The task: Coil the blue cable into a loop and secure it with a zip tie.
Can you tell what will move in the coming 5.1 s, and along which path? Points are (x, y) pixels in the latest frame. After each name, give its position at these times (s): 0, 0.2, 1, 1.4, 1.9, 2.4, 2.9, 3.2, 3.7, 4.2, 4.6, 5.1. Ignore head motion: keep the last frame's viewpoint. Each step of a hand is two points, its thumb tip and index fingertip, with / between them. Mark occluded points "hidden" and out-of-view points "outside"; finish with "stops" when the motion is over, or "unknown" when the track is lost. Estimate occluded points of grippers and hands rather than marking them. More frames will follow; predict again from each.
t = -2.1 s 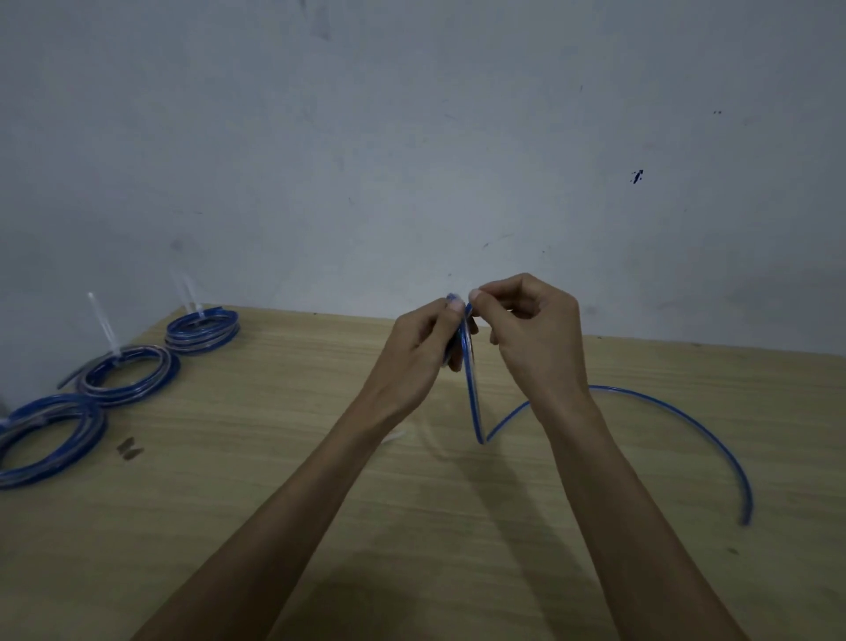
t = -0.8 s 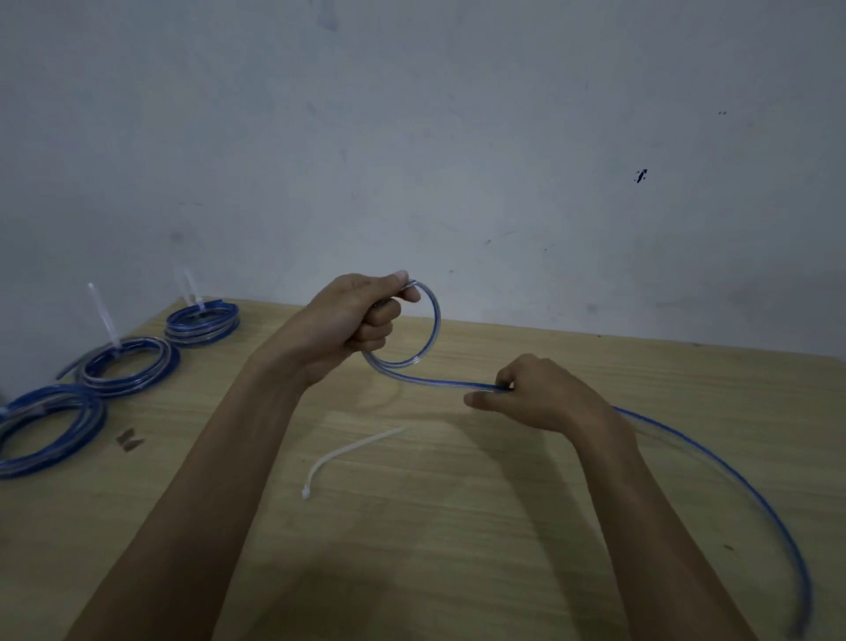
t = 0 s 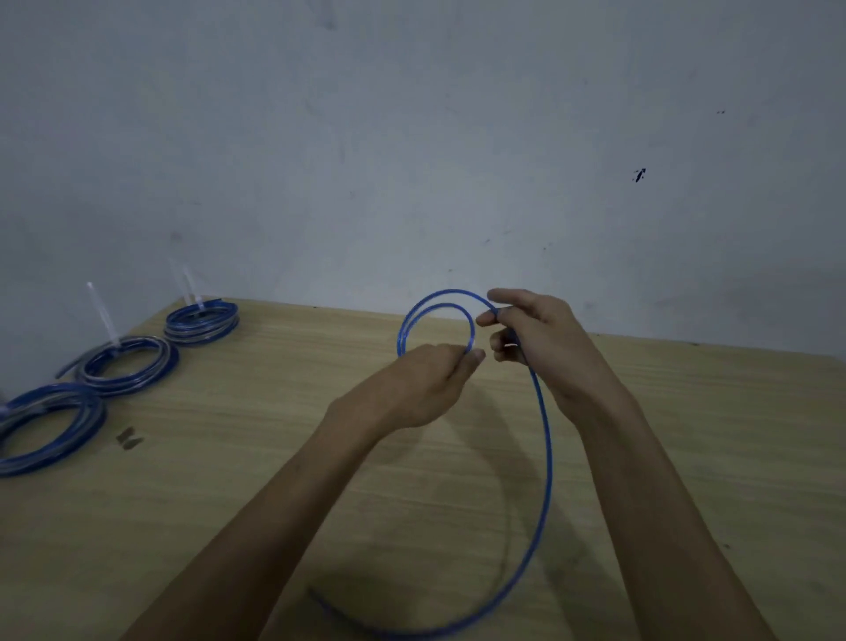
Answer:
blue cable: (482, 330) (443, 334) (410, 307) (397, 295) (429, 310) (446, 331) (442, 342) (451, 351) (454, 357) (449, 340) (408, 382) (355, 432)
left hand: (481, 350)/(455, 386) (457, 313)/(446, 354) (374, 239)/(378, 256) (363, 244)/(349, 259) (416, 264)/(398, 286) (438, 287)/(415, 307) (412, 252)/(413, 318) (447, 294)/(432, 318) (438, 279)/(447, 327) (424, 265)/(426, 324) (411, 295)/(404, 354) (341, 390)/(329, 412)
right hand: (503, 312)/(485, 298) (487, 302)/(472, 309) (433, 320)/(419, 359) (436, 364)/(433, 382) (482, 329)/(460, 335) (495, 301)/(499, 268) (482, 306)/(458, 286) (477, 301)/(451, 287) (464, 296)/(449, 310) (481, 288)/(460, 300) (417, 334)/(417, 349) (365, 384)/(373, 393)

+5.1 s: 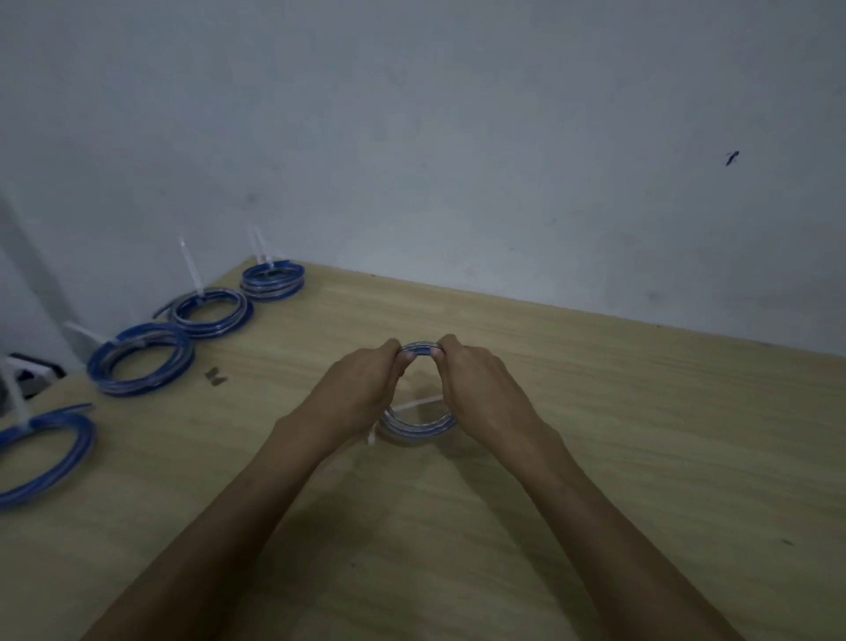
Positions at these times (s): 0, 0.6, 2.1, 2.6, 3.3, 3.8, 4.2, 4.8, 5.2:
blue cable: (420, 391) (347, 361) (398, 381) (394, 380) (394, 378) (399, 380) (414, 394) (447, 415) (441, 418)
white zip tie: (407, 406) (398, 407) (387, 340) (397, 334) (391, 334) (400, 334) (418, 342) (456, 347) (455, 343)
left hand: (410, 351)/(395, 370) (325, 320)/(324, 341) (375, 333)/(392, 332) (374, 331)/(391, 320) (375, 330)/(394, 323) (391, 337)/(407, 330) (409, 346)/(425, 342) (442, 359)/(458, 358) (432, 355)/(449, 365)
right hand: (435, 346)/(439, 357) (419, 379)/(408, 372) (394, 353)/(397, 347) (409, 329)/(390, 326) (403, 340)/(392, 332) (406, 327)/(397, 336) (416, 329)/(405, 329) (463, 306)/(456, 320) (470, 300)/(463, 312)

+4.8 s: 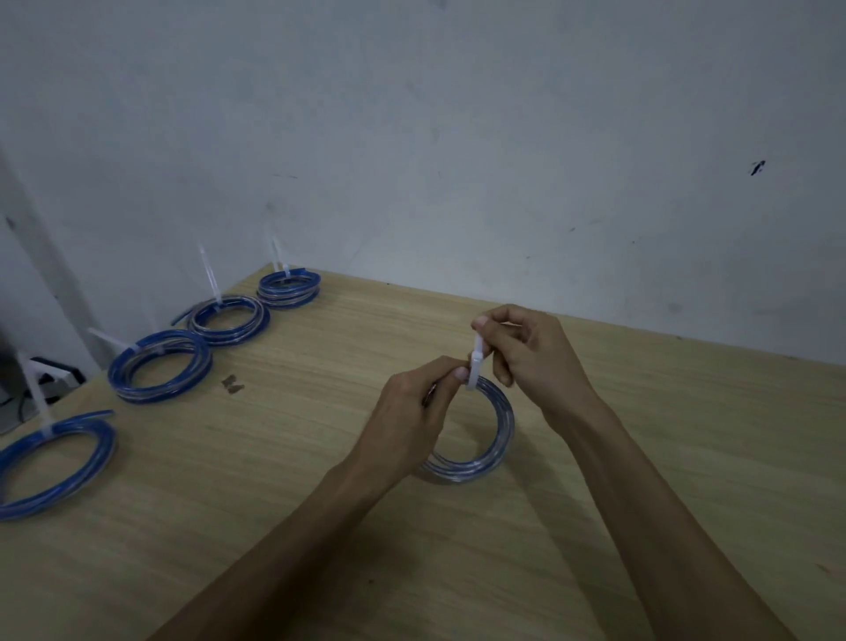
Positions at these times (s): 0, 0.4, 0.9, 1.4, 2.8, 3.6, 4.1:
blue cable: (465, 428) (459, 431) (449, 419) (459, 432) (409, 406) (37, 460) (48, 456)
white zip tie: (476, 359) (475, 356) (452, 345) (475, 345) (408, 329) (9, 402) (22, 390)
left hand: (460, 371)/(476, 370) (450, 367)/(466, 377) (429, 360)/(440, 394) (449, 370)/(459, 388) (386, 346)/(408, 368) outside outside
right hand: (482, 318)/(475, 332) (489, 312)/(481, 323) (451, 347)/(449, 353) (472, 339)/(471, 347) (417, 362)/(414, 341) (62, 394)/(63, 383) (81, 407)/(85, 405)

